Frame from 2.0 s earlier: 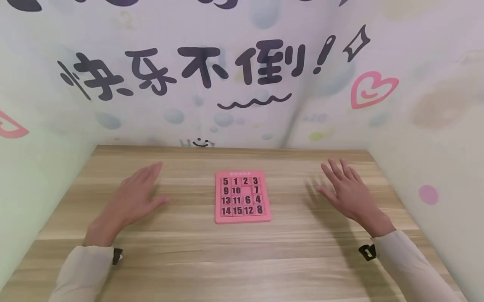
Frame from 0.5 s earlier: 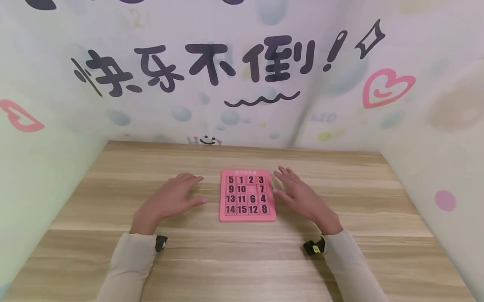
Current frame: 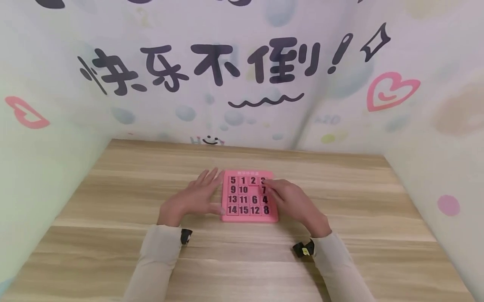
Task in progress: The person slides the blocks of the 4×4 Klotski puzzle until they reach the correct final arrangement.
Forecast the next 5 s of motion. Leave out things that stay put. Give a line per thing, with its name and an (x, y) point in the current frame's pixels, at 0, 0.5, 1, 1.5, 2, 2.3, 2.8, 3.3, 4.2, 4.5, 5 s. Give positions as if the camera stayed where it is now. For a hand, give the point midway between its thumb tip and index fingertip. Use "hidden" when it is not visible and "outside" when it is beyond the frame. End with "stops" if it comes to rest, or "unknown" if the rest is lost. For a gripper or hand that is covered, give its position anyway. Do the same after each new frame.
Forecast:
pink number 6 tile: (255, 200) (255, 200) (255, 200) (254, 198) (254, 198) (254, 197) (253, 192) stops
right hand: (264, 186) (255, 194) (254, 202) (253, 207) (253, 207) (252, 207) (251, 204) (250, 199) (242, 206) (239, 211) (240, 211)

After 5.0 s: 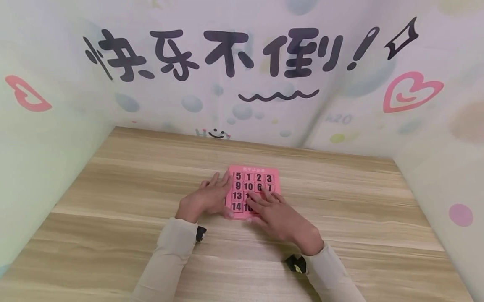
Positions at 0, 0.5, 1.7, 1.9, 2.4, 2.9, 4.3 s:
pink number 11 tile: (250, 197) (254, 197) (259, 197) stops
right hand: (246, 209) (251, 208) (256, 207) (257, 207) (254, 200) (248, 198) (245, 200)

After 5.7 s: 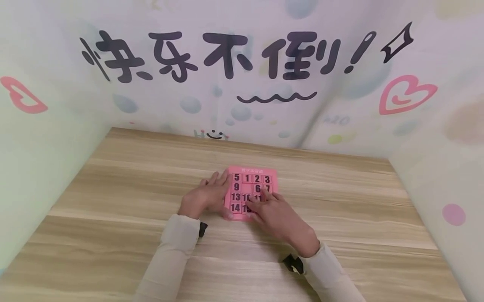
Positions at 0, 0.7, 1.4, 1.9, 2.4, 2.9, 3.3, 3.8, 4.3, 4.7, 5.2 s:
pink number 6 tile: (258, 189) (258, 189) (257, 188) (254, 188) (252, 188) (250, 188) stops
right hand: (246, 209) (251, 202) (253, 200) (250, 201) (249, 201) (248, 201) (245, 202) (263, 193) (267, 196) stops

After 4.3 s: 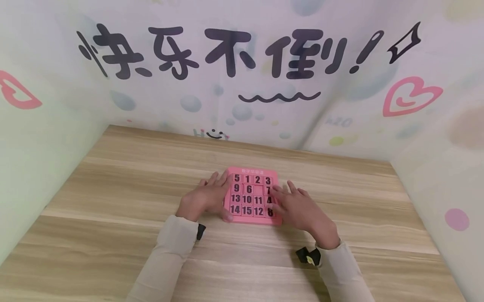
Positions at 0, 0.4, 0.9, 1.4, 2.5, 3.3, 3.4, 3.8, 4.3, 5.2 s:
pink number 7 tile: (268, 190) (268, 190) (268, 190) (266, 190) (264, 190) (262, 190) (261, 189) stops
right hand: (268, 198) (268, 198) (267, 200) (265, 201) (263, 201) (260, 201) (260, 201) stops

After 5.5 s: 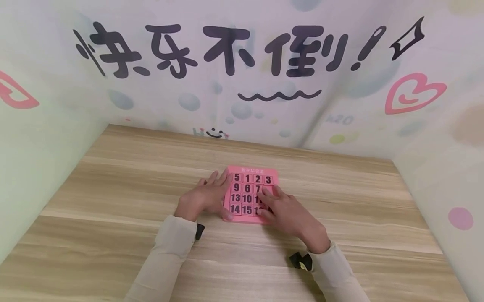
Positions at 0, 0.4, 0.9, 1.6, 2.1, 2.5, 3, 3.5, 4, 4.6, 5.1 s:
pink number 4 tile: hidden hidden (270, 200) (270, 200) (270, 199) (270, 197) (269, 194) (270, 191) stops

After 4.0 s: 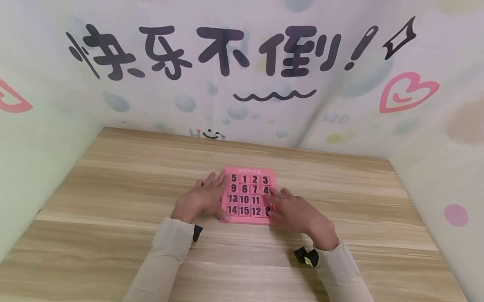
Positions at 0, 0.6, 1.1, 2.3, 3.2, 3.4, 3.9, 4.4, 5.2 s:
pink number 8 tile: (268, 211) (268, 211) (268, 211) (267, 210) (267, 209) (267, 208) (267, 207) (267, 203) (267, 200)
right hand: (265, 203) (266, 202) (269, 200) (266, 223) (266, 225) (266, 224) (266, 220) (264, 219) (265, 216)

